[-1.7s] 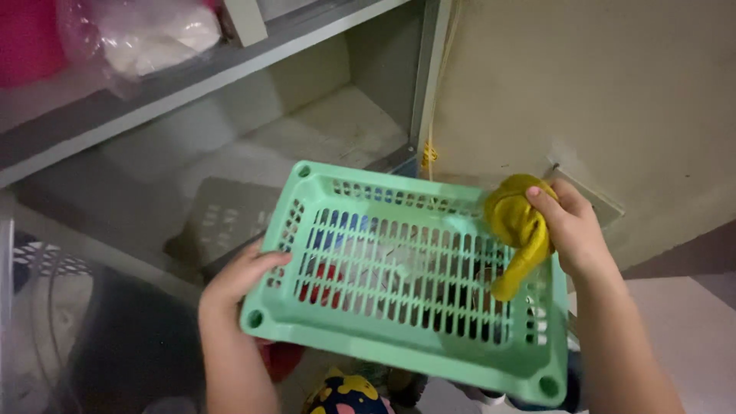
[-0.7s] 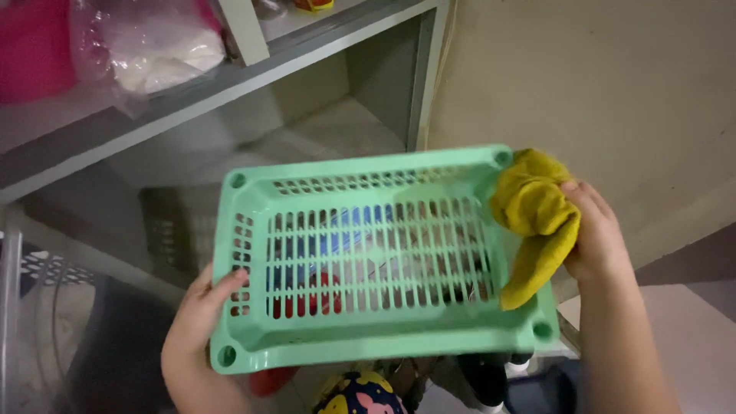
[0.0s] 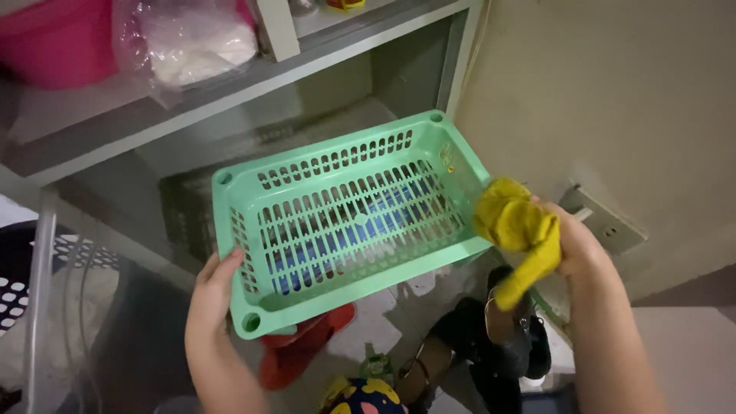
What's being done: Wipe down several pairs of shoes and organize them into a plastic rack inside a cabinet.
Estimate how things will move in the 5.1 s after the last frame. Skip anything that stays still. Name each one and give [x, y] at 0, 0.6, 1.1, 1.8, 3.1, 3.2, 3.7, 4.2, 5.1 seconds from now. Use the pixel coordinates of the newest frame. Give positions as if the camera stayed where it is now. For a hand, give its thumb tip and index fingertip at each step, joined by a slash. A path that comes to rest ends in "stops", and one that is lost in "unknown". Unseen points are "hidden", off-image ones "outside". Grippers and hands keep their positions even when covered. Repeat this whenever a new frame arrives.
green plastic rack: [351, 221] [322, 185] [323, 161] [323, 136] [305, 127] [291, 129] [237, 141] [251, 146] [311, 161]
yellow cloth: [517, 228] [474, 187] [453, 178] [468, 232] [467, 235] [472, 234] stops
left hand: [238, 249]/[240, 243] [209, 243]/[217, 229] [285, 252]/[236, 227] [288, 227]/[262, 215] [278, 235]/[262, 228] [269, 237]/[254, 232] [243, 249]/[214, 246] [240, 250]/[236, 245] [258, 236]/[220, 242]
right hand: [534, 197]/[519, 207] [496, 168]/[479, 169] [467, 169]/[455, 162] [476, 217]/[471, 217] [476, 217]/[469, 216] [482, 216]/[475, 213] [482, 215]/[474, 215] [481, 218]/[476, 218] [480, 222]/[474, 218]

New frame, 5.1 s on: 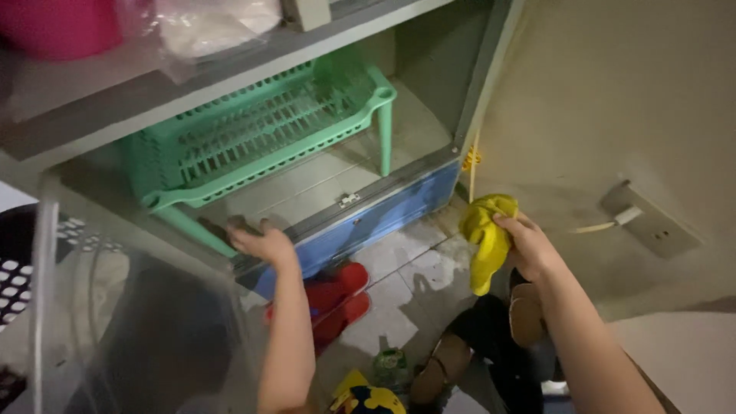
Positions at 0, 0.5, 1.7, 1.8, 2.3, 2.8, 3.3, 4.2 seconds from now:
yellow cloth: [488, 233] [492, 265] [484, 278] [479, 271] [443, 247] [452, 268] [435, 248] [466, 239]
black Mary Jane shoe: [527, 310] [527, 310] [535, 319] [534, 317] [504, 301] [499, 291] [500, 275] [506, 264]
left hand: [261, 221]/[222, 226] [479, 260]/[477, 228] [492, 246]/[490, 251] [484, 244]/[484, 248] [446, 227]/[451, 229] [471, 243]/[458, 229] [427, 210]/[431, 208] [471, 223]/[458, 209]
right hand: [497, 216]/[490, 211] [502, 245]/[495, 247] [500, 351]/[504, 351] [505, 350]/[515, 340] [504, 348]/[500, 323] [503, 350]/[495, 335] [511, 334]/[499, 317] [520, 256]/[496, 255]

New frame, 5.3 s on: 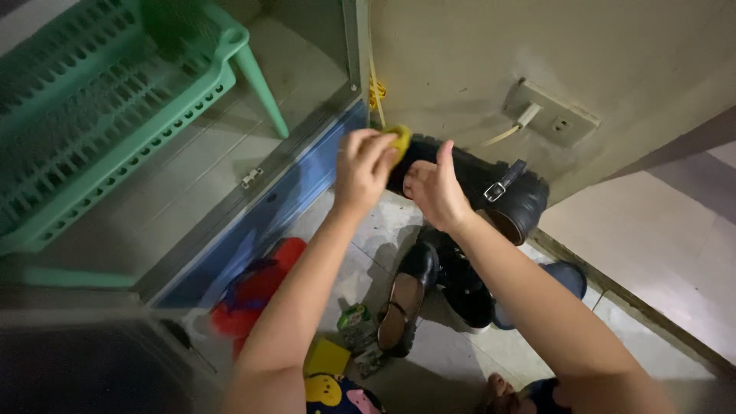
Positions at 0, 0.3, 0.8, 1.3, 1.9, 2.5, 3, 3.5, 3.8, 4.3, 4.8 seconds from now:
yellow cloth: [397, 141] [343, 188] [350, 153] [391, 148] [389, 169] [433, 213] [343, 154] [407, 168] [368, 164] [333, 106] [359, 144]
black Mary Jane shoe: [477, 184] [478, 190] [425, 170] [420, 156] [422, 142] [421, 144] [420, 184] [416, 135] [393, 156] [381, 180] [385, 203]
left hand: [393, 153]/[394, 139] [415, 161]/[416, 154] [348, 137]/[343, 137] [403, 163]/[399, 148] [376, 152]/[371, 138] [427, 227]/[433, 215] [337, 140]/[322, 131] [406, 179]/[402, 154] [366, 155]/[362, 138] [331, 123]/[318, 109] [353, 157]/[346, 140]
right hand: [450, 153]/[402, 174] [433, 152]/[385, 157] [467, 132]/[420, 166] [469, 127]/[395, 140] [485, 117]/[418, 120] [482, 115]/[417, 117] [404, 189]/[401, 173] [398, 222]/[392, 199] [390, 241]/[384, 210] [410, 242]/[389, 226] [384, 207]/[388, 207]

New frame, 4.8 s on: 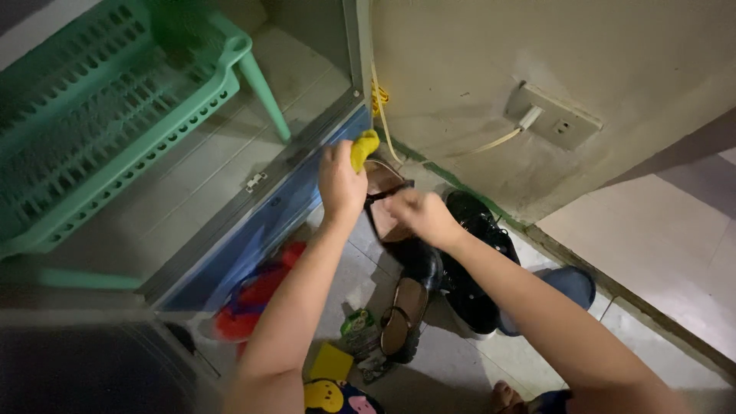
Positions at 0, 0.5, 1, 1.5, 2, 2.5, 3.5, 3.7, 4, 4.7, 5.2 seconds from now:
yellow cloth: [365, 149] [411, 178] [401, 170] [360, 168] [390, 192] [343, 260] [263, 203] [313, 147] [336, 162] [310, 257] [308, 254]
black Mary Jane shoe: [391, 207] [395, 189] [420, 201] [418, 206] [435, 187] [381, 188] [320, 194] [327, 207] [337, 208] [331, 186] [323, 184]
left hand: [359, 162]/[352, 145] [409, 189]/[402, 173] [427, 181]/[422, 173] [354, 156]/[357, 156] [392, 204]/[384, 192] [358, 261]/[350, 251] [305, 160]/[292, 156] [321, 152]/[311, 146] [347, 170]/[341, 169] [312, 242]/[309, 236] [310, 236]/[306, 235]
right hand: [389, 210]/[393, 211] [436, 153]/[396, 156] [453, 151]/[412, 156] [449, 142]/[443, 164] [449, 134]/[435, 151] [407, 149]/[395, 166] [347, 185]/[334, 189] [346, 181]/[329, 187] [359, 169]/[336, 167] [356, 164]/[342, 171] [352, 171]/[339, 174]

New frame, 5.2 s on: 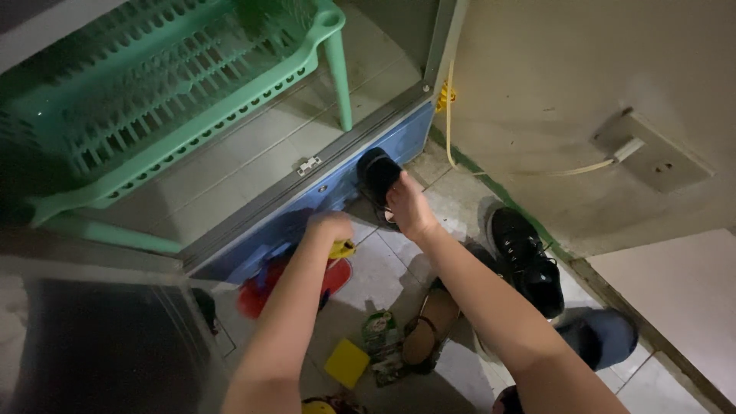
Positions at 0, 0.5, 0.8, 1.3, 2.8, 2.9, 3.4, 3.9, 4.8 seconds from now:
yellow cloth: [342, 248] [360, 244] [379, 261] [403, 250] [499, 185] [496, 188] [474, 179] [430, 167] [492, 164]
black Mary Jane shoe: [381, 186] [386, 192] [407, 193] stops
black Mary Jane shoe: [431, 325] [431, 325] [431, 325] [436, 280] [492, 242] [491, 246] [490, 259] [485, 252] [502, 255]
left hand: [348, 231]/[342, 229] [370, 227]/[369, 221] [392, 242]/[388, 239] [429, 255]/[412, 227] [515, 217]/[504, 173] [509, 212]/[506, 166] [490, 194]/[463, 155] [428, 160]/[432, 154] [501, 203]/[527, 179]
right hand: [405, 173]/[388, 172] [406, 202]/[400, 206] [437, 283]/[436, 266] [452, 261]/[446, 249] [481, 247]/[498, 221] [475, 254]/[491, 221] [471, 272]/[482, 236] [489, 277]/[479, 258] [510, 250]/[489, 250]

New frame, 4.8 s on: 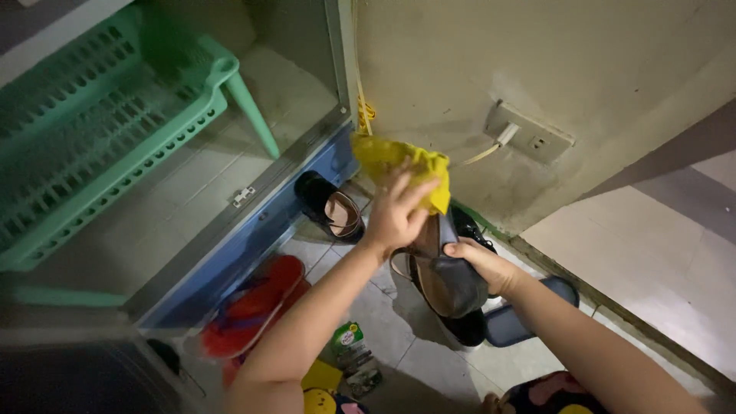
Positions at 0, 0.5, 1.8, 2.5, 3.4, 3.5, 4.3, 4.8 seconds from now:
yellow cloth: [408, 170] [357, 190] [376, 191] [439, 228] [436, 235] [434, 238] [381, 229] [394, 215]
black Mary Jane shoe: [437, 251] [421, 241] [447, 196] [428, 208] [439, 181] [442, 182] [449, 170] [450, 173]
left hand: [425, 204]/[438, 178] [347, 171]/[350, 161] [376, 200]/[368, 195] [431, 243]/[445, 240] [461, 280]/[453, 261] [453, 285]/[449, 274] [368, 196]/[384, 187] [407, 220]/[389, 203]
right hand: [447, 245]/[434, 248] [447, 257]/[433, 248] [462, 210]/[450, 211] [453, 211]/[436, 210] [457, 189]/[428, 200] [458, 186]/[429, 199] [476, 182]/[435, 185] [454, 194]/[466, 169]

